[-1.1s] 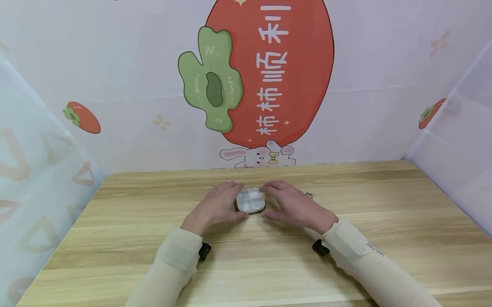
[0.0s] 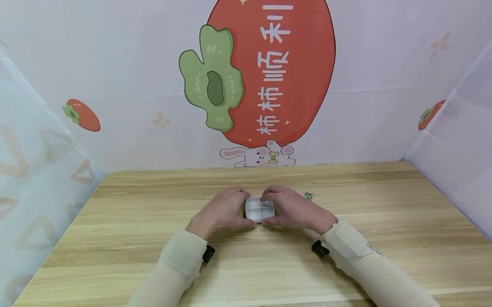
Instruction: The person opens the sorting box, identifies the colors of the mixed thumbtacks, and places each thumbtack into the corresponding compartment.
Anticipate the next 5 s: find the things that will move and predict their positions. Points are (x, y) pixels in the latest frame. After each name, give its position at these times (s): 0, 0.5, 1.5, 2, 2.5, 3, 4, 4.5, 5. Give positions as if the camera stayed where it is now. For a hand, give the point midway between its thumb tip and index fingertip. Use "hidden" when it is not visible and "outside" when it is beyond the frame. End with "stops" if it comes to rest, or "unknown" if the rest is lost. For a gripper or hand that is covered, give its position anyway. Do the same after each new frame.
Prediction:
right hand: (258, 214) (259, 215) (258, 213) (264, 211) (263, 206) (262, 200) (266, 199) (266, 196) (267, 193)

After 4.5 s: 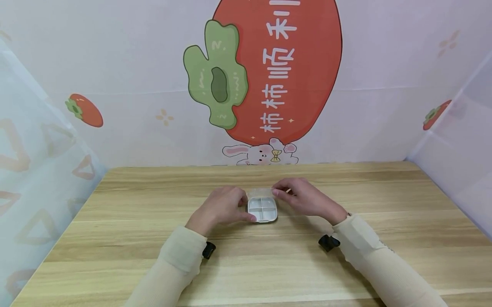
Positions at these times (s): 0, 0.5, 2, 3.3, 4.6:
right hand: (269, 194) (270, 192) (277, 190) (301, 198) (306, 203)

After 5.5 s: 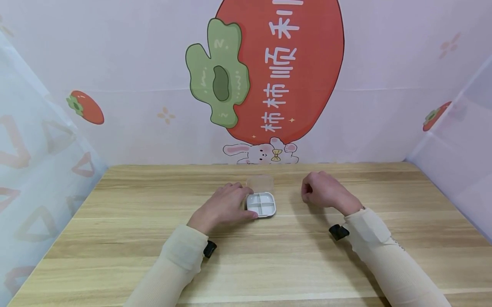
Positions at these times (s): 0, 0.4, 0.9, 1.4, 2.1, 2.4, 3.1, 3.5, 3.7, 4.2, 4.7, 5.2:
right hand: (305, 198) (304, 197) (302, 195) (297, 196) (298, 196) (298, 196) (296, 199) (296, 197) (296, 197) (293, 196) stops

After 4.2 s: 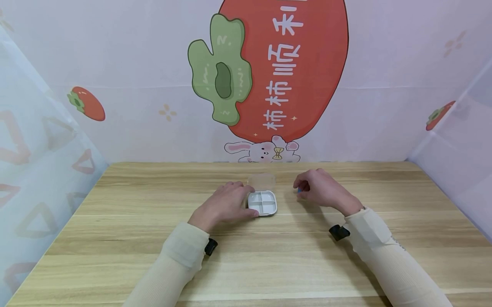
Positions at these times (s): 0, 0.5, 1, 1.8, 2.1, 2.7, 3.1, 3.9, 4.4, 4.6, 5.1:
blue thumbtack: (300, 191) (299, 193) (297, 192) (296, 190) (295, 189) (289, 187) (287, 188) (280, 192) (277, 195) (276, 196) (272, 201)
right hand: (294, 195) (294, 196) (293, 196) (292, 195) (291, 193) (284, 192) (281, 193) (275, 196) (272, 199) (270, 201) (266, 206)

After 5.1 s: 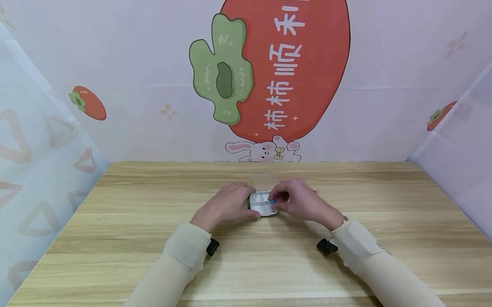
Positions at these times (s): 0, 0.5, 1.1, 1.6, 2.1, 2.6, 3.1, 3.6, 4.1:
right hand: (267, 206) (266, 208) (267, 208) (268, 208) (267, 208) (267, 208) (273, 202) (280, 199) (286, 195)

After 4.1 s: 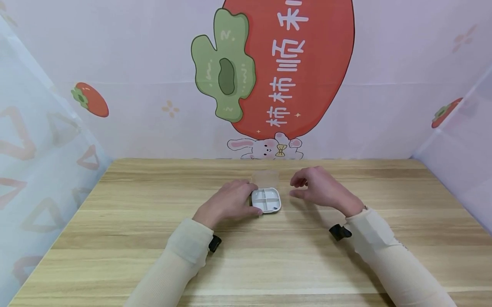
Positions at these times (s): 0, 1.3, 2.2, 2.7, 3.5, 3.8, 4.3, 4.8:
right hand: (288, 192) (311, 186) (318, 187) (316, 191) (318, 192) (318, 191) (319, 190) (313, 186)

